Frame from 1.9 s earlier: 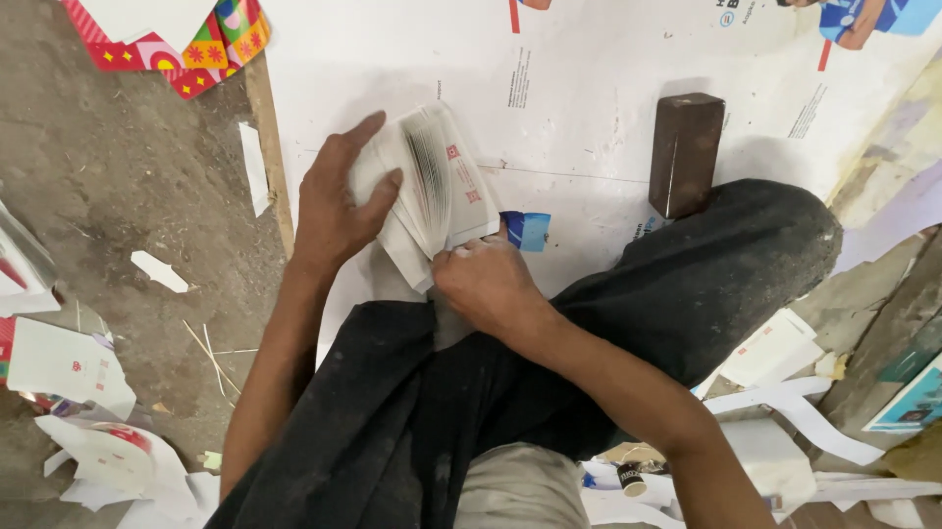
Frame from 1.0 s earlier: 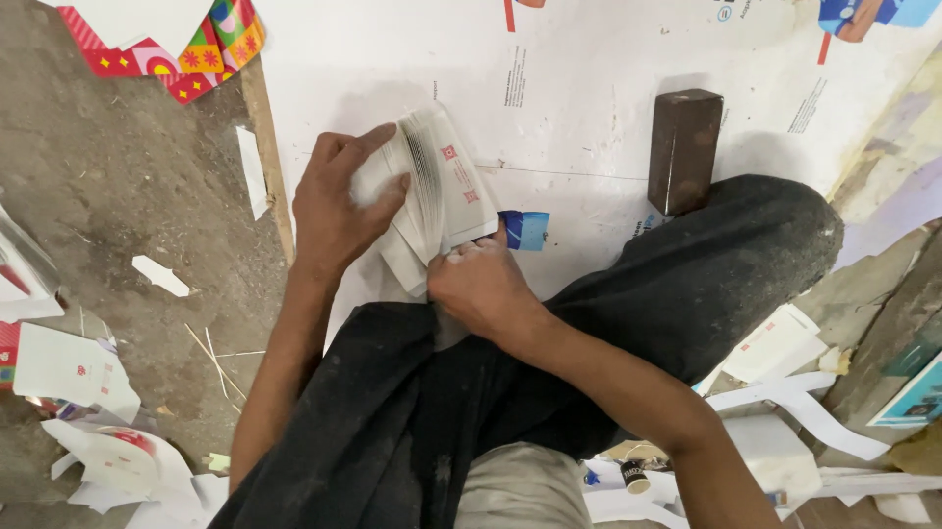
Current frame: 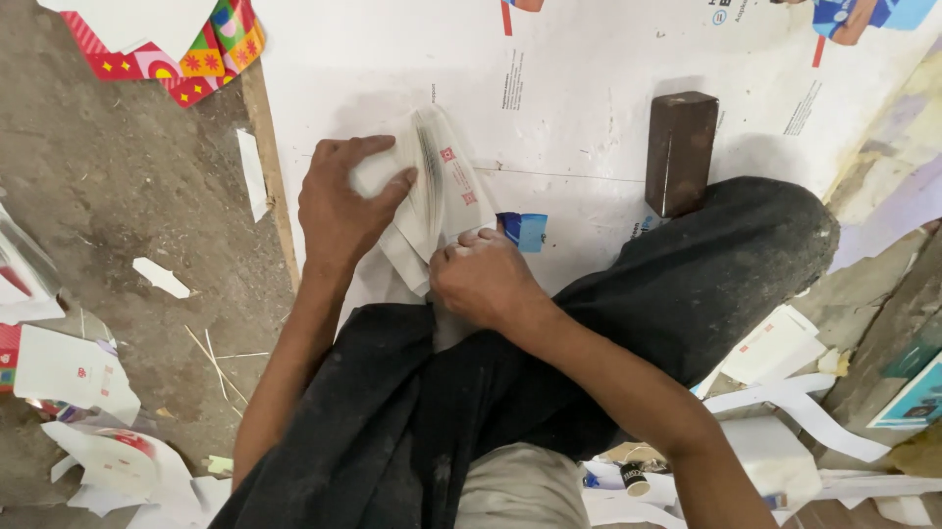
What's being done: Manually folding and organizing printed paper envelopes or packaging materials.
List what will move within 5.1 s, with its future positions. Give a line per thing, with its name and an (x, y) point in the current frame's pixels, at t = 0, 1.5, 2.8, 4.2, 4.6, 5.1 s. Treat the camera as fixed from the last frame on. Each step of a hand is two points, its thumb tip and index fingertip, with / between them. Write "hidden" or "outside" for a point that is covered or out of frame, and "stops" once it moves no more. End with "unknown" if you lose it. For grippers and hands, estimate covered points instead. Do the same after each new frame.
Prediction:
first stack of white printed envelope blanks: (422, 197) (423, 198) (420, 192) (406, 204) stops
left hand: (415, 178)/(386, 140) (407, 171)/(389, 141) (407, 174)/(377, 120) (398, 181)/(390, 135) (417, 174)/(383, 133) (423, 176)/(385, 151)
right hand: (447, 274)/(455, 268) (450, 275)/(460, 276) (461, 225)/(486, 202) (455, 258)/(465, 258) (452, 268)/(458, 267) (456, 269)/(460, 265)

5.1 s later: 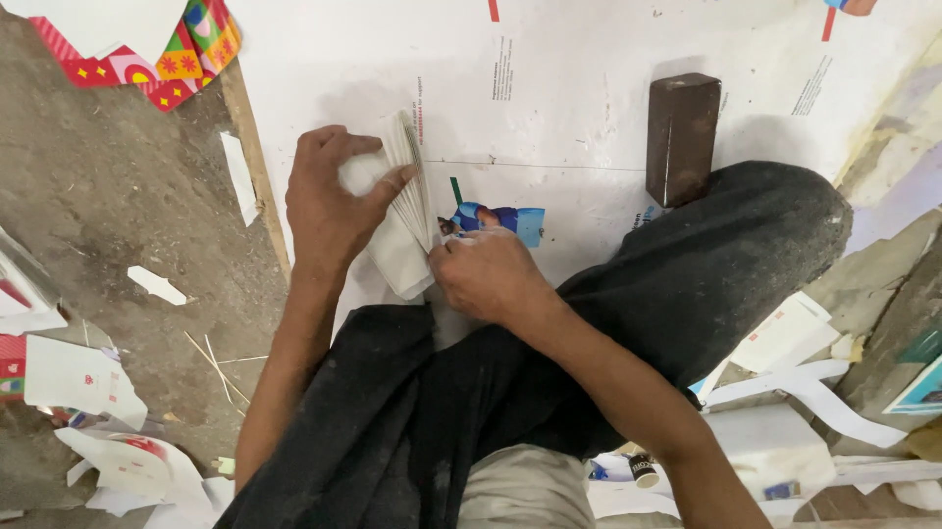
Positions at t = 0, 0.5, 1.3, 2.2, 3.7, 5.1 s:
first stack of white printed envelope blanks: (395, 206) (396, 205) (395, 206) (365, 227) (391, 193) (138, 296)
left hand: (412, 176)/(372, 151) (408, 174)/(375, 149) (414, 175)/(379, 146) (401, 229)/(361, 192) (402, 216)/(378, 179) (111, 325)/(108, 297)
right hand: (451, 270)/(455, 265) (446, 268)/(456, 268) (451, 262)/(458, 261) (407, 280)/(408, 232) (454, 209)/(463, 192) (273, 268)/(274, 228)

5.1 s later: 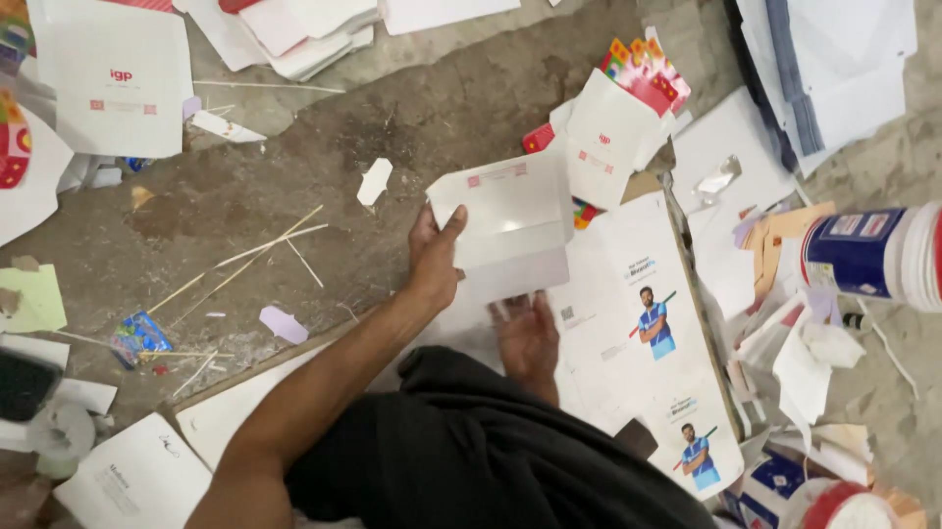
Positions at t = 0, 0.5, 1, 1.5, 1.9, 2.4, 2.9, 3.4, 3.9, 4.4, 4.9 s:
first stack of white printed envelope blanks: (503, 228) (477, 1) outside hidden hidden hidden hidden hidden hidden hidden hidden
second stack of white printed envelope blanks: hidden hidden hidden (790, 370) (790, 370) (775, 373) (770, 374) (784, 399) (651, 377) (664, 427) (644, 484)
flat red folding stick: (240, 4) outside outside hidden hidden hidden hidden hidden hidden hidden hidden
single white envelope blank: hidden hidden hidden hidden hidden hidden hidden hidden hidden (711, 341) (753, 364)
left hand: (468, 210)/(464, 194) (280, 8)/outside outside (506, 86)/(517, 79) (668, 284)/(684, 278) (790, 340)/(753, 327) (772, 362)/(742, 336) (786, 380)/(753, 369) (648, 372)/(627, 349) (670, 315)/(673, 311) (734, 336)/(733, 330)
right hand: (539, 296)/(533, 278) (517, 65)/(515, 53) outside (497, 227)/(489, 223) (708, 446)/(713, 446) (803, 392)/(810, 405) (802, 395)/(789, 397) (797, 424)/(780, 421) (655, 417)/(638, 408) (677, 477)/(667, 455) outside/(651, 503)

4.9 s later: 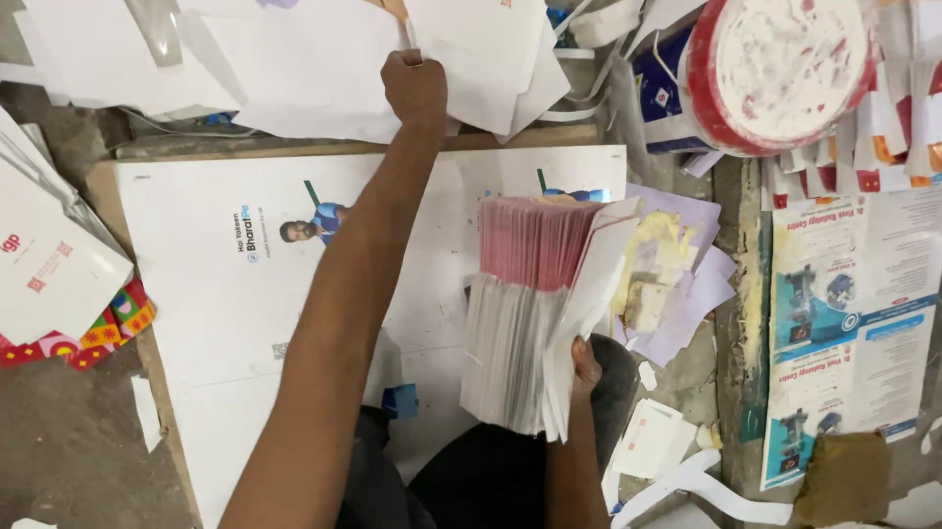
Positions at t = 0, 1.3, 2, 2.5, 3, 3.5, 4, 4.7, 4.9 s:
second stack of white printed envelope blanks: (537, 312) (350, 298) (362, 339) (354, 338) (339, 304) (340, 322) (342, 317) stops
single white envelope blank: (478, 56) (491, 40) (491, 40) (491, 40) (491, 40) (491, 40) hidden hidden hidden
left hand: (428, 65)/(423, 58) (317, 328)/(288, 259) (333, 348)/(320, 329) (330, 341)/(319, 302) (305, 336)/(298, 320) (361, 380)/(364, 358) (365, 366)/(336, 382) (298, 320)/(286, 294) (304, 330)/(304, 307)
right hand: (581, 344)/(563, 314) (377, 321)/(389, 233) (373, 344)/(384, 303) (416, 299)/(463, 239) (395, 317)/(416, 276) (402, 356)/(426, 376) (372, 399)/(372, 389) stops

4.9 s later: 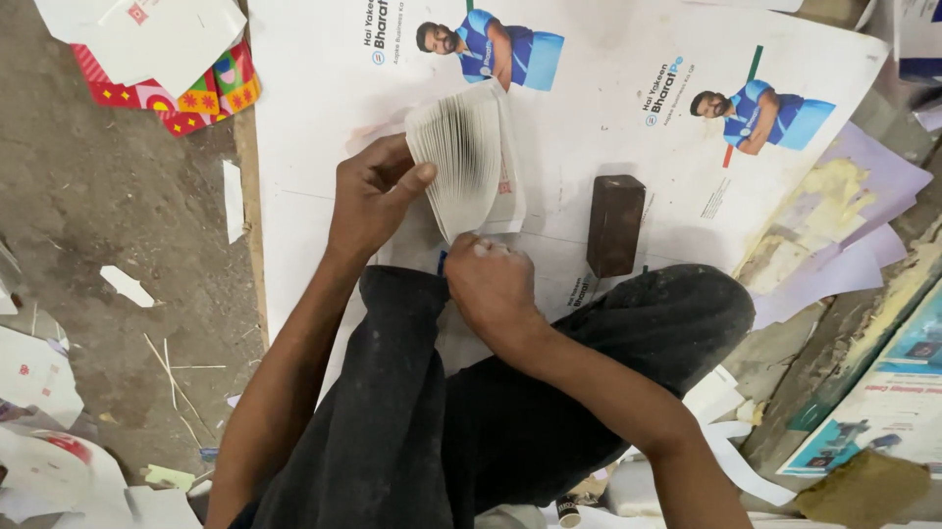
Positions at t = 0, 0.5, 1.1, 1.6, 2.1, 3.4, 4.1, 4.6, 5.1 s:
left hand: (421, 160)/(424, 134) (432, 153)/(432, 138) (455, 164)/(438, 138) (457, 162)/(441, 120) (455, 156)/(432, 97) (449, 159)/(432, 85) (435, 163)/(435, 127) (437, 157)/(431, 122) (455, 154)/(435, 121)
right hand: (466, 263)/(474, 252) (465, 273)/(476, 256) (466, 272)/(476, 259) (468, 272)/(476, 260) (466, 272)/(475, 249) (451, 259)/(484, 269) stops

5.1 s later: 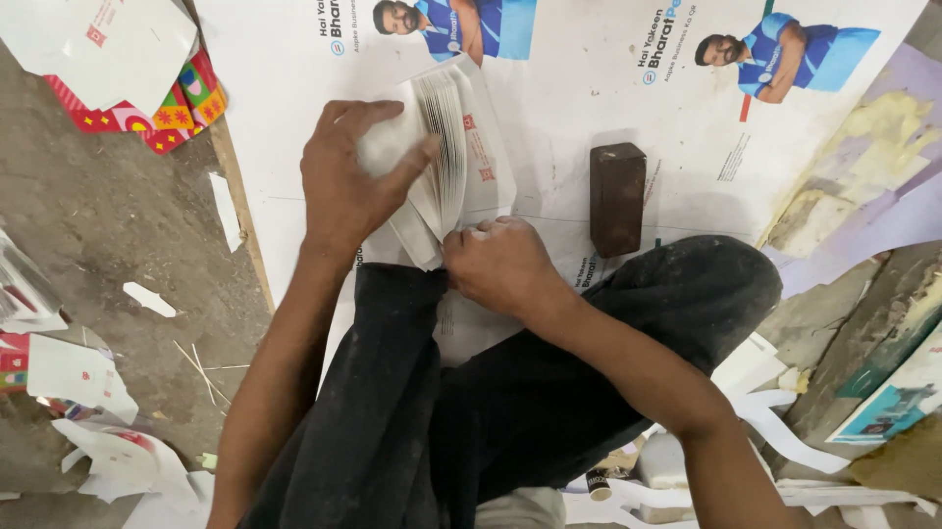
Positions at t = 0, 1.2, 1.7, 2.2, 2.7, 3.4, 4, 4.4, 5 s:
left hand: (424, 139)/(399, 105) (407, 138)/(396, 109) (407, 141)/(385, 70) (434, 149)/(393, 77) (436, 147)/(404, 111) (440, 147)/(405, 109) (435, 142)/(409, 114) (402, 143)/(416, 96) (437, 141)/(408, 110)
right hand: (458, 262)/(470, 253) (452, 267)/(472, 252) (453, 262)/(472, 255) (455, 266)/(472, 254) (452, 257)/(474, 250) (452, 262)/(470, 245) (459, 248)/(476, 240) (459, 235)/(487, 243) (466, 262)/(476, 245)

